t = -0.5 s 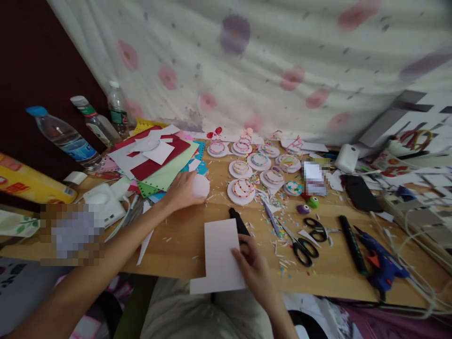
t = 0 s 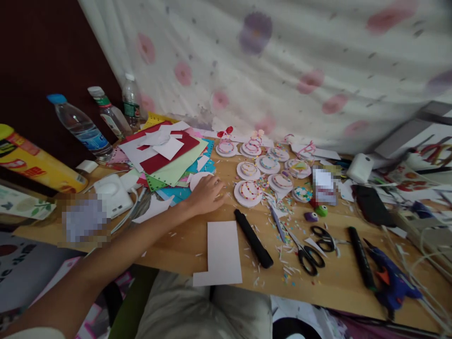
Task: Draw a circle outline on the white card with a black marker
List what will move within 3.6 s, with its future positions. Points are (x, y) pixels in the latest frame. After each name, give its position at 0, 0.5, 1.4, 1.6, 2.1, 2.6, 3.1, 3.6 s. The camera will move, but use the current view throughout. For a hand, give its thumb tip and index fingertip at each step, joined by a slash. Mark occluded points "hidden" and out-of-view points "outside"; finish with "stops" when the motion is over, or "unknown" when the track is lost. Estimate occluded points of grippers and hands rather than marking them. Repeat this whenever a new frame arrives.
white card with a tab: (223, 252) (223, 252) (223, 252) (223, 252) (223, 252) (223, 252) (229, 247) (214, 247)
paper cake with red and yellow dots: (248, 192) (250, 192) (231, 228) (222, 246) (240, 185) (237, 183) (235, 188) (235, 188)
black marker with green band: (361, 257) (361, 257) (361, 257) (361, 257) (361, 257) (362, 247) (320, 234) (246, 254)
small black marker cap: hidden hidden hidden hidden hidden hidden (301, 255) (211, 259)
left hand: (226, 194)/(224, 189) (251, 200)/(247, 182) (229, 245)/(237, 212) (220, 265)/(230, 228) (241, 194)/(239, 176) (239, 192)/(233, 174) (215, 224)/(207, 239) (215, 264)/(215, 271)

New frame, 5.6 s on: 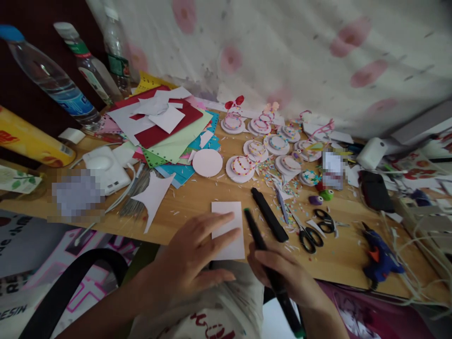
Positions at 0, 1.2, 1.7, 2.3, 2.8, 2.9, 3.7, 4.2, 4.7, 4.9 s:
black marker with green band: hidden hidden (307, 253) (292, 248) (299, 255) (301, 260) (267, 255) stops
small black marker cap: hidden (152, 227) (185, 195) (180, 190) stops
white paper scrap with curved cutouts: (153, 195) (153, 195) (153, 195) (151, 190) (185, 207) (212, 226) (228, 251) stops
left hand: (232, 276)/(239, 236) (169, 227)/(151, 249) (185, 197)/(181, 198) (154, 200)/(145, 180) (184, 220)/(176, 196) (205, 234)/(200, 211) (230, 266)/(228, 239) (227, 274)/(226, 246) (226, 269)/(225, 243) (224, 267)/(225, 243)

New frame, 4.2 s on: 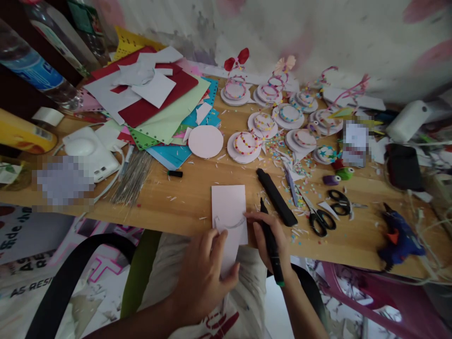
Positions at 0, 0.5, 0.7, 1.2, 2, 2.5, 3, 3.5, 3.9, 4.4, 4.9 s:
black marker with green band: (272, 243) (272, 243) (272, 242) (291, 248) (262, 202) (249, 200) (248, 200) (245, 198) (244, 196) (244, 194) (250, 187)
white paper scrap with curved cutouts: (229, 242) (228, 240) (228, 239) (222, 234) (221, 231) stops
left hand: (228, 259)/(227, 233) (227, 254)/(226, 230) (226, 253)/(226, 229) (219, 249)/(222, 228) stops
right hand: (254, 224)/(251, 215) (255, 223)/(251, 215) (254, 224)/(250, 216) (271, 224)/(267, 209) (232, 195)/(247, 206) (226, 197)/(239, 206) (226, 200)/(237, 208) (227, 204)/(238, 207) (230, 204)/(241, 206) (231, 203)/(240, 204) (238, 197)/(247, 198)

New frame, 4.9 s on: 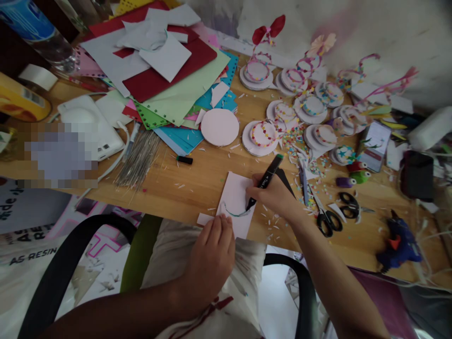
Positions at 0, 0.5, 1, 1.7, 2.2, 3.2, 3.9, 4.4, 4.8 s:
white card with a tab: (237, 202) (237, 202) (240, 206) (253, 214) (249, 212) (253, 209) stops
black marker with green band: (265, 182) (302, 208) (248, 257) (277, 238) (282, 231) (282, 231) (282, 230) (293, 233) (311, 242)
white paper scrap with curved cutouts: (237, 224) (235, 226) (201, 214) (232, 214) (231, 206) stops
left hand: (230, 240)/(230, 220) (228, 243)/(232, 220) (201, 219)/(207, 179) (209, 208)/(243, 206) (214, 202)/(243, 202) (226, 205)/(242, 201) stops
right hand: (250, 190)/(261, 192) (279, 188)/(280, 180) (242, 242)/(234, 236) (258, 231)/(265, 223) (270, 223)/(266, 218) (271, 222)/(265, 216) (270, 222)/(264, 215) (273, 224)/(274, 215) (283, 213)/(282, 205)

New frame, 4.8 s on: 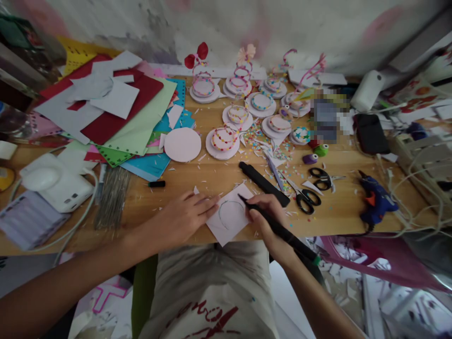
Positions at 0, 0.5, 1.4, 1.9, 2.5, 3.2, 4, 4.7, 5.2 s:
black marker with green band: (279, 229) (255, 235) (254, 234) (257, 220) (268, 212) (263, 216) (257, 214) (253, 203) (294, 207)
right hand: (251, 210)/(249, 202) (233, 227)/(232, 222) (232, 221)/(232, 219) (230, 211)/(237, 214) (245, 195)/(256, 211) (240, 199)/(249, 213) (233, 201)/(241, 215) (232, 211)/(244, 212) (268, 197)/(273, 207)

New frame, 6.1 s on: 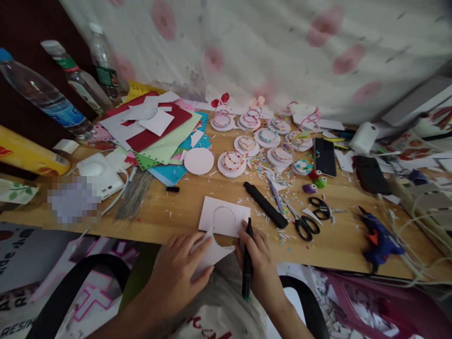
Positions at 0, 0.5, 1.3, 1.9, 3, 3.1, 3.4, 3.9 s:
black marker with green band: (247, 259) (244, 271) (267, 270) (260, 248) (253, 256) stops
white paper scrap with curved cutouts: (211, 253) (218, 240) (220, 238) (218, 238) (214, 235) stops
left hand: (204, 260)/(212, 240) (214, 248)/(216, 229) (217, 246)/(218, 229) (212, 244)/(215, 228) (210, 248)/(224, 232) (211, 249)/(225, 232) (210, 249)/(225, 233) (207, 249)/(225, 234)
right hand: (241, 244)/(235, 234) (241, 256)/(232, 240) (252, 247)/(249, 237) (248, 232)/(244, 223) (245, 242)/(241, 233) stops

